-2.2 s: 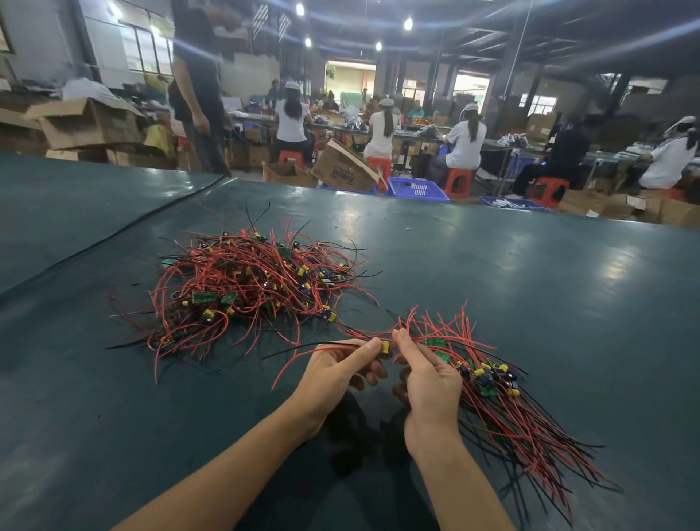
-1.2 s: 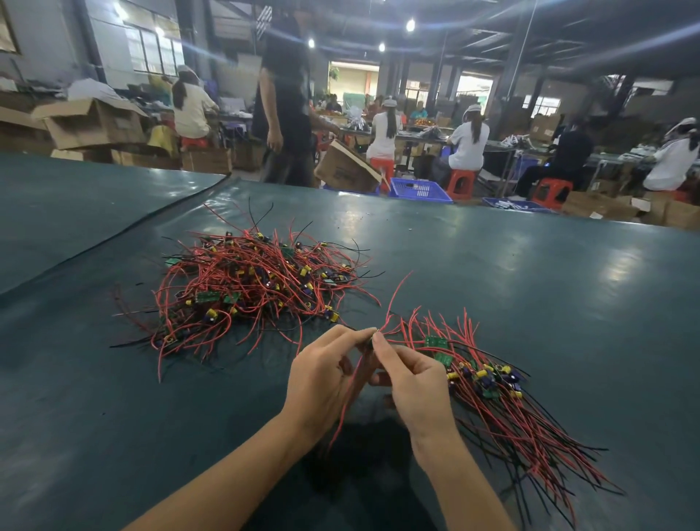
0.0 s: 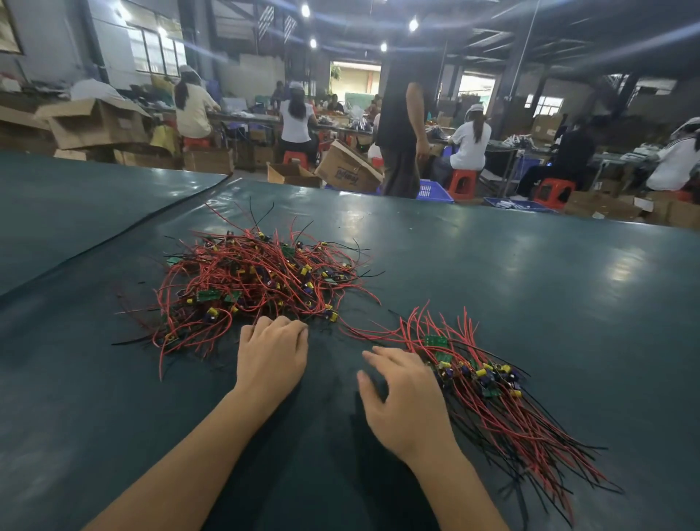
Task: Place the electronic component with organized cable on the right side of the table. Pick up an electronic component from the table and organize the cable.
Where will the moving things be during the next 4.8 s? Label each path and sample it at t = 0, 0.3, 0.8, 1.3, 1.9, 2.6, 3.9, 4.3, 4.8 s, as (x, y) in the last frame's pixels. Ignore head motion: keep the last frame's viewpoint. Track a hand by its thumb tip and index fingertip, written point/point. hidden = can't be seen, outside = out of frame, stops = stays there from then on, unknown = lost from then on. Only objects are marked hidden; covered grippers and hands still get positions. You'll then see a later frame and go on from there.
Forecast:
small circuit board with red and black wires: hidden hidden hidden (397, 319) (398, 318) (368, 341) (374, 341) stops
left hand: (302, 326)/(304, 325) (301, 328)/(290, 303) (302, 315)/(266, 276) (362, 350)/(364, 306) (344, 334)/(343, 286) (359, 327)/(374, 327) (374, 332)/(386, 341) (389, 358)/(389, 340) (374, 332)/(375, 363)
right hand: (359, 369)/(362, 346) (378, 368)/(391, 342) (371, 363)/(384, 332) (370, 341)/(373, 327) (395, 333)/(387, 332) (379, 342)/(381, 372) (387, 333)/(372, 338) (391, 338)/(375, 357) (378, 334)/(367, 351)

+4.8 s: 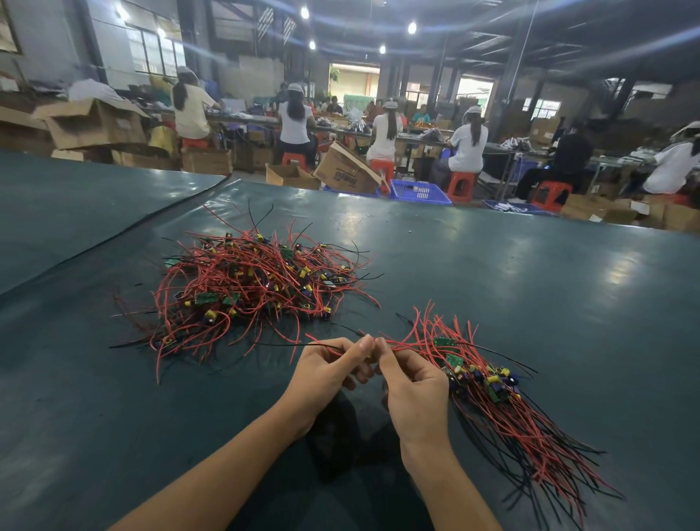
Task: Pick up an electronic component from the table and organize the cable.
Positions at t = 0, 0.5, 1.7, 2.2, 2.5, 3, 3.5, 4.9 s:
small circuit board with red and black wires: (373, 350) (374, 353) (369, 344) (374, 350) (373, 350) (360, 332) (325, 315) (359, 342)
left hand: (372, 336)/(374, 367) (382, 341)/(373, 370) (369, 332)/(377, 358) (375, 338)/(375, 365) (373, 337)/(376, 364) (378, 340)/(367, 345) (323, 309)/(346, 307) (355, 319)/(364, 368)
right hand: (377, 338)/(365, 355) (406, 328)/(399, 345) (374, 339)/(361, 341) (410, 331)/(404, 352) (451, 328)/(441, 345) (457, 335)/(457, 329) (448, 324)/(419, 332) (368, 341)/(359, 342)

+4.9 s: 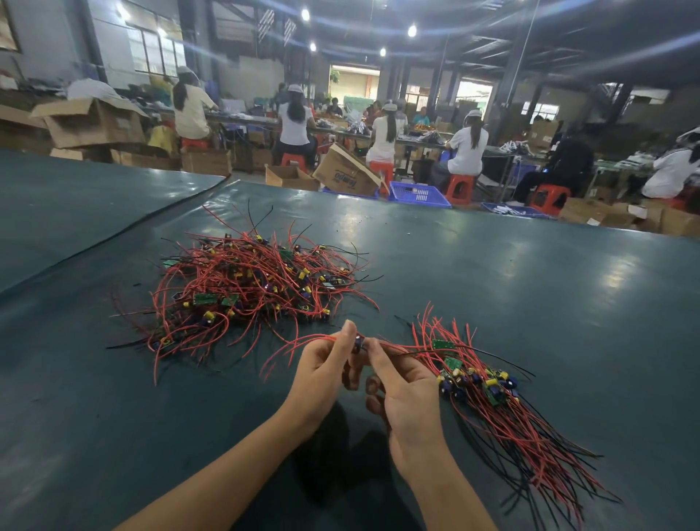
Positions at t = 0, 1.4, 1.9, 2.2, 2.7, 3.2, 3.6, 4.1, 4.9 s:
small circuit board with red and black wires: (358, 344) (367, 352) (364, 351) (367, 353) (364, 352) (375, 353) (380, 359) (355, 339) (363, 353)
left hand: (354, 321)/(362, 370) (368, 335)/(363, 374) (363, 334)/(360, 373) (365, 337)/(362, 374) (380, 347)/(379, 369) (379, 346)/(370, 380) (382, 349)/(372, 387) (349, 324)/(355, 360) (356, 329)/(376, 374)
right hand: (367, 344)/(358, 344) (416, 335)/(415, 343) (433, 335)/(434, 337) (440, 336)/(442, 335) (372, 335)/(359, 354) (384, 340)/(382, 347) (433, 332)/(441, 346) (439, 328)/(447, 327) (368, 333)/(343, 369)

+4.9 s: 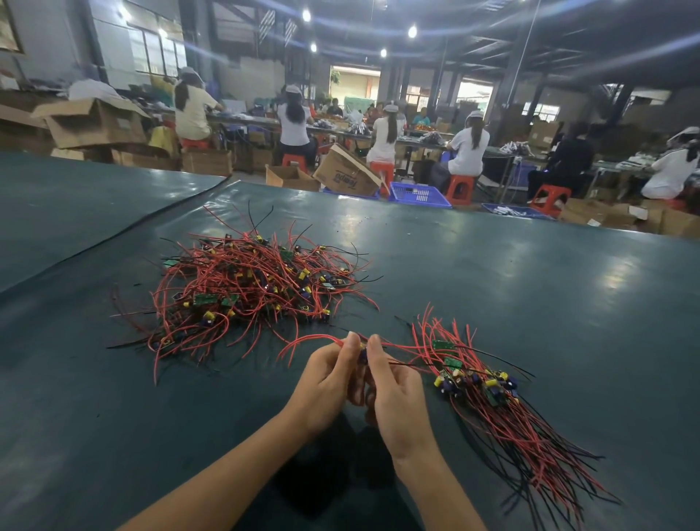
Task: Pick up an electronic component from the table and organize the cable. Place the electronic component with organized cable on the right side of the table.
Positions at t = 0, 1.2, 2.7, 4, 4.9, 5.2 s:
small circuit board with red and black wires: (362, 355) hidden (449, 403) stops
small circuit board with red and black wires: hidden hidden hidden (328, 333) (358, 344) (351, 340)
left hand: (355, 331)/(376, 376) (286, 335)/(272, 306) (368, 363)/(362, 373) (335, 333)/(329, 344) (355, 333)/(362, 341) (345, 324)/(351, 332)
right hand: (368, 335)/(342, 371) (450, 363)/(429, 363) (374, 361)/(368, 352) (360, 366)/(351, 360) (373, 351)/(354, 354) (378, 349)/(364, 351)

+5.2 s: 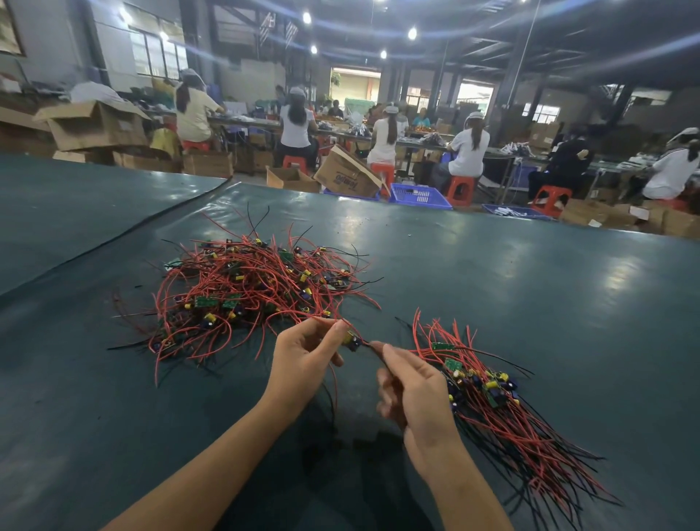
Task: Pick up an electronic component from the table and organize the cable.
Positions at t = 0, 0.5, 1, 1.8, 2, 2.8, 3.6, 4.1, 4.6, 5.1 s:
small circuit board with red and black wires: (351, 340) (340, 329) (353, 339) (363, 356) (364, 351) (380, 356) (369, 355) stops
left hand: (345, 325)/(351, 333) (332, 312)/(327, 319) (346, 322)/(339, 334) (360, 336)/(348, 348) (362, 335)/(348, 344) (383, 355)/(376, 351) (372, 354)/(374, 369) (376, 348)/(376, 375) (371, 350)/(371, 373) (367, 348)/(374, 371)
right hand: (378, 349)/(365, 352) (369, 344)/(376, 324) (350, 356)/(365, 330) (396, 338)/(388, 352) (373, 345)/(373, 349) (382, 344)/(368, 348) (394, 342)/(382, 344) (405, 338)/(381, 340) (441, 339)/(446, 320) (383, 336)/(365, 366)

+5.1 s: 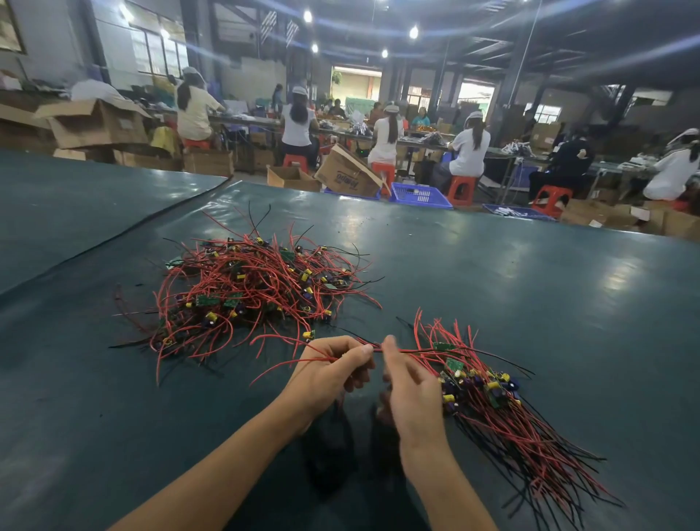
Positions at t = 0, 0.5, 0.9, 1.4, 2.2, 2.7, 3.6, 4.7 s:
small circuit board with red and black wires: (365, 351) (366, 359) (361, 355) (355, 337) (360, 345) (374, 345) (354, 346) (375, 359)
left hand: (368, 347)/(375, 371) (368, 355)/(370, 377) (364, 349)/(365, 373) (354, 334)/(356, 336) (362, 332)/(371, 326) (369, 358)/(378, 349) (357, 338)/(349, 366) (381, 354)/(381, 383)
right hand: (384, 336)/(365, 365) (426, 339)/(402, 343) (450, 347)/(427, 343) (453, 339)/(439, 335) (389, 333)/(369, 346) (388, 342)/(371, 342) (421, 339)/(422, 327) (398, 339)/(377, 343)

